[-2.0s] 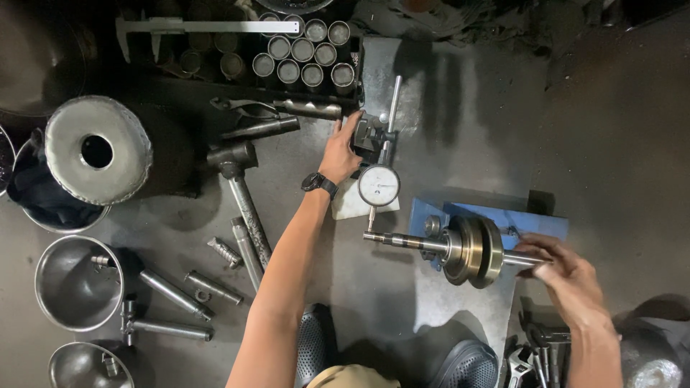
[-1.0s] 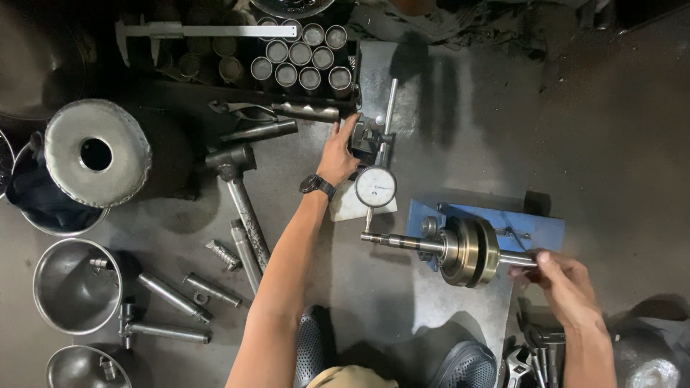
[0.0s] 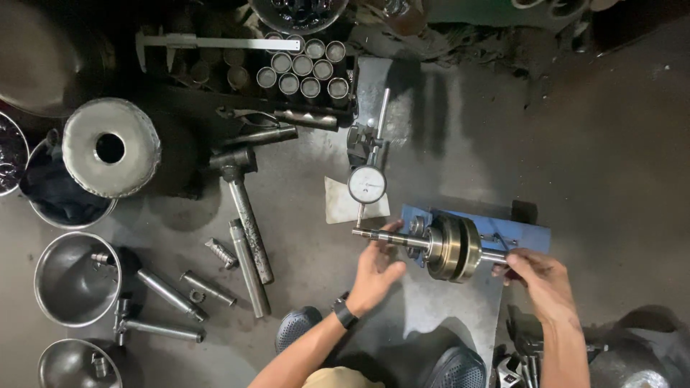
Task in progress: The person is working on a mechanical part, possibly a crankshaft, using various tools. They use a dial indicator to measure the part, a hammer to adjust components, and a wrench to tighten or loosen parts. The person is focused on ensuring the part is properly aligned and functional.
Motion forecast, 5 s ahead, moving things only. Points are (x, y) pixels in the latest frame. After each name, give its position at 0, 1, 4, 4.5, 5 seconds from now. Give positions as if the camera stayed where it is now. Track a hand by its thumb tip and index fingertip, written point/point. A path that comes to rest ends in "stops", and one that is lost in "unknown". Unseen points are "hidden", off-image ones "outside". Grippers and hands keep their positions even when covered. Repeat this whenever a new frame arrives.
small steel-handled hammer: (149, 328) (149, 328) (149, 328) (160, 321) (221, 287)
left hand: (405, 263)/(394, 222) (425, 265)/(407, 223) unknown
right hand: (510, 257)/(503, 259) (508, 259)/(502, 255) (212, 226)/(219, 223) (173, 341)/(166, 326) (211, 319)/(214, 297)

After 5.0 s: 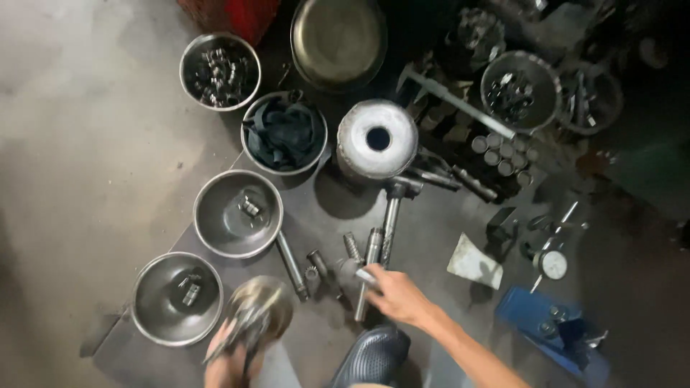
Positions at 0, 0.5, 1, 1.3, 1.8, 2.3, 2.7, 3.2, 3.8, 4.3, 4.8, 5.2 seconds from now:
steel crankshaft with connecting rod: hidden (337, 183) (339, 178) (339, 178) (340, 179) (327, 183) (477, 310) outside (582, 349) (575, 341) (566, 338) (562, 340)
small steel-handled hammer: (367, 277) (433, 275) (420, 186) (384, 175) (385, 171) (427, 241) stops
right hand: (365, 301)/(365, 283) (423, 283)/(430, 274) (408, 201)/(417, 168) (373, 179)/(383, 153) (388, 178)/(394, 167) (428, 253)/(446, 232) (531, 340)/(537, 305) outside (611, 377)/(615, 360) (603, 369)/(605, 352) (609, 369)/(592, 368) (601, 366)/(588, 366)

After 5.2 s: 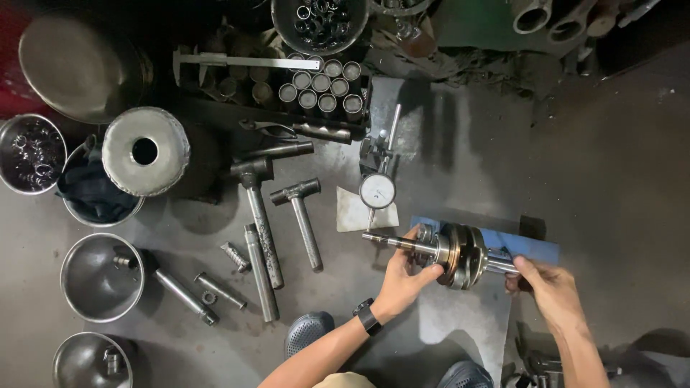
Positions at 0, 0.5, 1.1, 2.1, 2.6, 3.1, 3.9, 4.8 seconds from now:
steel crankshaft with connecting rod: (460, 257) (458, 256) (458, 256) (458, 255) (457, 256) (492, 288) outside outside
left hand: (440, 271)/(421, 227) (439, 270)/(419, 227) (437, 270)/(420, 227) (437, 269)/(418, 228) (434, 268)/(418, 230) (459, 241)/(497, 248) outside (610, 368)/(593, 336)
right hand: (519, 263)/(512, 268) (513, 277)/(513, 263) (519, 268)/(510, 264) (524, 261)/(511, 266) (517, 266)/(508, 266) (540, 302)/(504, 296) outside outside

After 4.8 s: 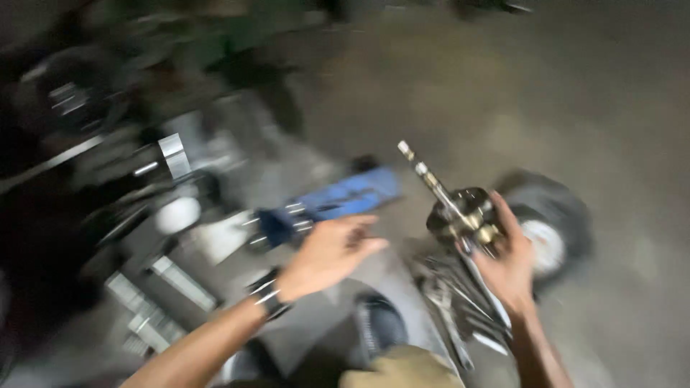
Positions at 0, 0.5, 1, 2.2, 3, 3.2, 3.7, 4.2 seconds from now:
steel crankshaft with connecting rod: (466, 221) (271, 238) (287, 232) (303, 223) stops
left hand: (378, 242)/(372, 226) (233, 266)/(228, 250) (260, 254)/(263, 243) (275, 249)/(255, 226) (274, 248)/(261, 222) stops
right hand: (458, 244)/(496, 193) (312, 237)/(303, 211) (315, 224)/(305, 208) (353, 204)/(354, 202) (353, 210)/(352, 206) (354, 212)/(353, 205) (358, 210)/(358, 206) (352, 213)/(352, 204)

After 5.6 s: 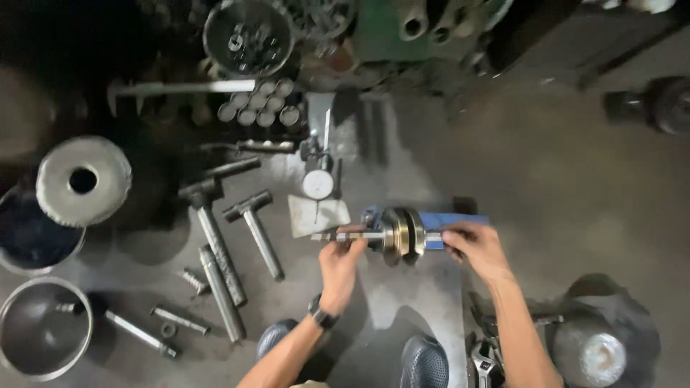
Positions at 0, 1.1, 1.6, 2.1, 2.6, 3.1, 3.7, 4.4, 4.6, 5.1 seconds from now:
steel crankshaft with connecting rod: (401, 236) (465, 321) (429, 281) (398, 230) (395, 225) (400, 229) (401, 248) stops
dial indicator on magnetic stand: (318, 172) (318, 172) (318, 172) (318, 172) (318, 172) (319, 170) (329, 178) (357, 175) (358, 178) (358, 182)
left hand: (363, 244)/(363, 232) (554, 263)/(525, 297) (354, 253)/(354, 238) (371, 241)/(372, 230) (368, 234)/(370, 225) (315, 188)/(294, 155) (320, 164)/(318, 140) (346, 176)/(335, 136) stops
right hand: (451, 238)/(448, 237) outside (474, 297)/(472, 275) (416, 231)/(413, 221) (410, 225)/(407, 214) (514, 231)/(506, 233) (480, 231)/(470, 240) (473, 235)/(469, 249) stops

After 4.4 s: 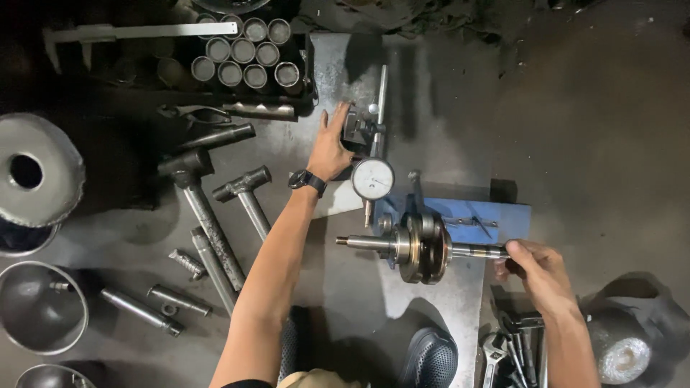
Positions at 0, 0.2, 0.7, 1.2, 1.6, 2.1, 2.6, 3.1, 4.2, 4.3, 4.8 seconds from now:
steel crankshaft with connecting rod: (422, 247) (422, 247) (422, 248) (421, 247) (421, 248) (420, 248) (419, 247) (420, 246) (412, 235) stops
left hand: (358, 153)/(346, 103) (356, 151)/(347, 105) (353, 157)/(350, 109) (351, 157)/(350, 109) (350, 159)/(349, 110) (350, 159)/(349, 110) (351, 158)/(349, 110) (354, 161)/(349, 110) (376, 276)/(369, 248) (376, 271)/(366, 236) (394, 264)/(384, 228)
right hand: (509, 246)/(500, 260) (509, 245)/(501, 261) (509, 246)/(502, 263) (505, 250)/(500, 260) (503, 261)/(500, 249) (504, 254)/(499, 259) (514, 251)/(498, 248) (500, 262)/(499, 247) (507, 242)/(492, 247) (504, 243)/(491, 248) (502, 245)/(491, 247)

